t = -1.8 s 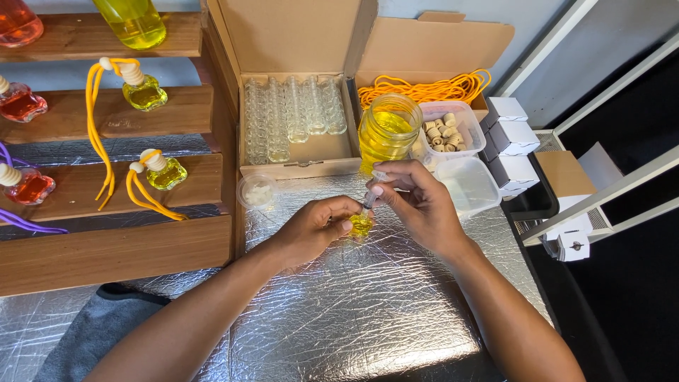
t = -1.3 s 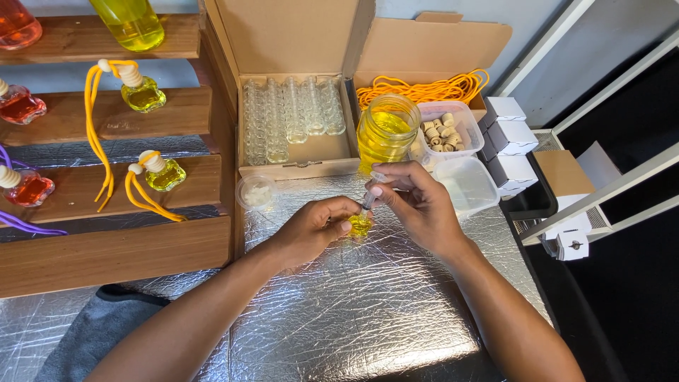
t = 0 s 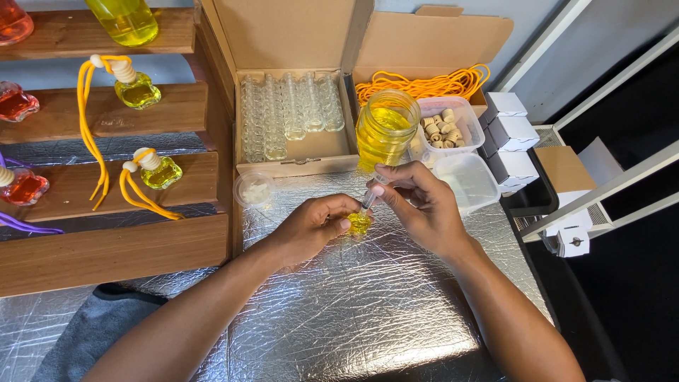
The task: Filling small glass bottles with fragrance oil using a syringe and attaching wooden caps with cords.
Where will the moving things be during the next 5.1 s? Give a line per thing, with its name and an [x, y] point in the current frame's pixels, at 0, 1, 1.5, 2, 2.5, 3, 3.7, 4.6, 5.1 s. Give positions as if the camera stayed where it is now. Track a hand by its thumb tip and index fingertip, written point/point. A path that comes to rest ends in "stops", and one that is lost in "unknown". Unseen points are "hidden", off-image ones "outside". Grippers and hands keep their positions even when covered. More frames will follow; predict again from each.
small glass bottle of yellow oil: [359, 222] [359, 216] [358, 210] [356, 212] [354, 221] [349, 219] [322, 243] [304, 255] [302, 252]
clear plastic syringe: [372, 193] [417, 161] [461, 186] hidden hidden hidden hidden hidden hidden
left hand: [347, 223]/[367, 213] [348, 220]/[367, 208] [347, 213]/[367, 197] [349, 216]/[368, 200] [342, 226]/[356, 209] [342, 225]/[349, 206] [314, 251]/[319, 239] [290, 257]/[304, 246] [288, 258]/[302, 245]
right hand: [376, 192]/[376, 170] [424, 165]/[431, 141] [463, 177]/[467, 157] [452, 185]/[443, 171] [449, 183]/[448, 181] [409, 182]/[410, 186] [337, 220]/[353, 224] [262, 199]/[255, 194] [252, 186]/[258, 186]

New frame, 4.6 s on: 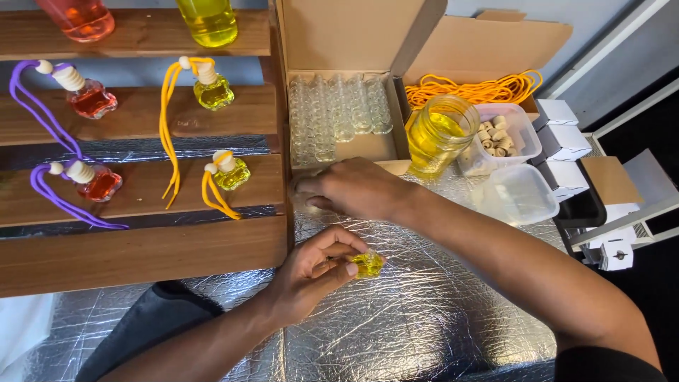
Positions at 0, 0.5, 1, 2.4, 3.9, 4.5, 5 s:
small glass bottle of yellow oil: [367, 264] [366, 261] [372, 264] [374, 262] [380, 270] [378, 255] [389, 228]
tiny clear plastic stopper: hidden [308, 185] [385, 233] [373, 241] [379, 252] [378, 239] hidden
left hand: [355, 266]/[365, 255] [356, 267]/[363, 253] [365, 267]/[380, 250] [363, 270]/[371, 244] [375, 274]/[391, 266] [370, 270]/[386, 258] [384, 342]/[372, 337]
right hand: [315, 204]/[307, 198] [310, 191]/[314, 191] [396, 233]/[391, 220] [379, 285]/[378, 238] [380, 293]/[379, 243] [377, 276]/[381, 236] [387, 251]/[393, 208]

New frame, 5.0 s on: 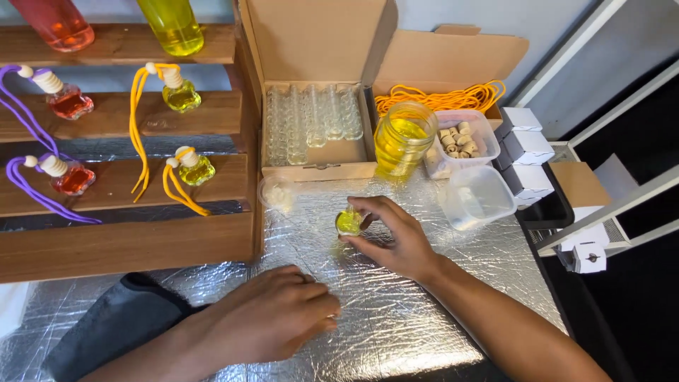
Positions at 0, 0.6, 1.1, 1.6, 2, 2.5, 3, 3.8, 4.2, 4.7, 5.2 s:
small glass bottle of yellow oil: [348, 222] [350, 214] [356, 209] [361, 218] [352, 239] [351, 236] [352, 235] [346, 231] [340, 239] [344, 238] [347, 229]
dark gray cloth with yellow underside: [117, 320] [147, 331] [332, 316] [350, 260] [341, 269] [344, 271] [348, 263] stops
left hand: [335, 327]/[324, 323] [133, 365]/[138, 325] [308, 337]/[354, 304] [332, 236]/[325, 239] [332, 240]/[322, 206] [331, 233]/[314, 240] [335, 240]/[333, 226] [341, 243]/[344, 228] [331, 228]/[347, 228] [336, 232]/[350, 229] [330, 228]/[350, 229]
right hand: [347, 244]/[351, 202] [350, 234]/[351, 199] [353, 228]/[358, 190] [356, 237]/[364, 197] [351, 262]/[345, 220] [346, 258]/[345, 221] [344, 257]/[350, 217] [347, 252]/[341, 214] [347, 255]/[337, 216] [345, 255]/[332, 215] [352, 248]/[351, 204]

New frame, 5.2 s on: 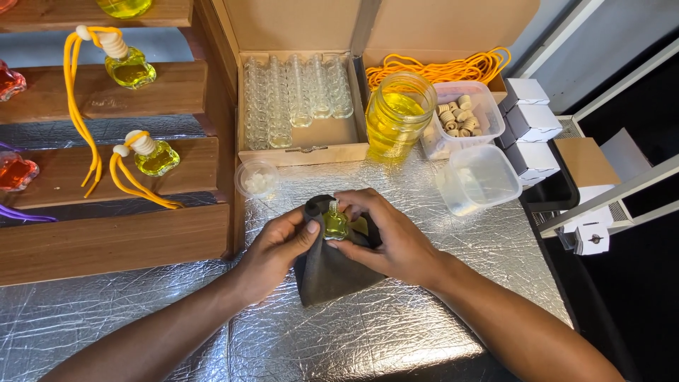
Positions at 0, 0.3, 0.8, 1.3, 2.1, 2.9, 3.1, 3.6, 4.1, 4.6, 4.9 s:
small glass bottle of yellow oil: [335, 223] [340, 224] [335, 229] hidden hidden hidden [332, 224] [329, 241] [327, 243] [337, 241] [353, 229]
left hand: [317, 223]/[339, 222] [316, 217]/[339, 215] [314, 217]/[338, 210] [336, 240]/[335, 233] [334, 250]/[327, 226] [331, 237]/[328, 227] [315, 211]/[326, 221] [326, 220]/[342, 225] [323, 218]/[328, 222] [317, 213]/[333, 221] [296, 219]/[313, 224]
right hand: [341, 244]/[339, 195] [333, 248]/[336, 197] [344, 248]/[336, 206] [337, 259]/[327, 221] [335, 250]/[325, 213] [335, 254]/[323, 215] [335, 243]/[328, 204] [331, 252]/[320, 225] [334, 257]/[323, 212] [339, 261]/[336, 218] [337, 245]/[350, 199]

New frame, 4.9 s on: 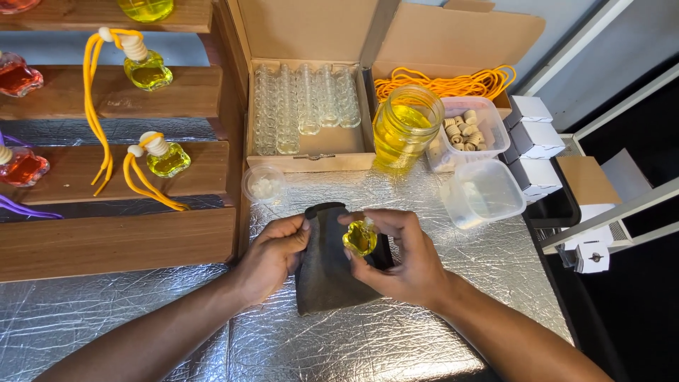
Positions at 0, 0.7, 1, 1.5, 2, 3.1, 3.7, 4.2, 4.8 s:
small glass bottle of yellow oil: [360, 238] [336, 245] [338, 251] [333, 255] hidden hidden hidden [335, 238] [358, 197]
left hand: [301, 226]/[317, 232] [325, 228]/[347, 232] [333, 241]/[346, 246] [329, 226]/[340, 246] [339, 248]/[339, 238] [339, 256]/[336, 230] [337, 243]/[340, 230] [315, 223]/[336, 224] [327, 239]/[343, 229]
right hand: [343, 253]/[358, 208] [345, 259]/[331, 222] [339, 265]/[333, 229] [335, 271]/[328, 233] [334, 263]/[336, 221] [345, 240]/[330, 217] [345, 240]/[335, 225] [347, 236]/[345, 225] [366, 192]/[360, 181]

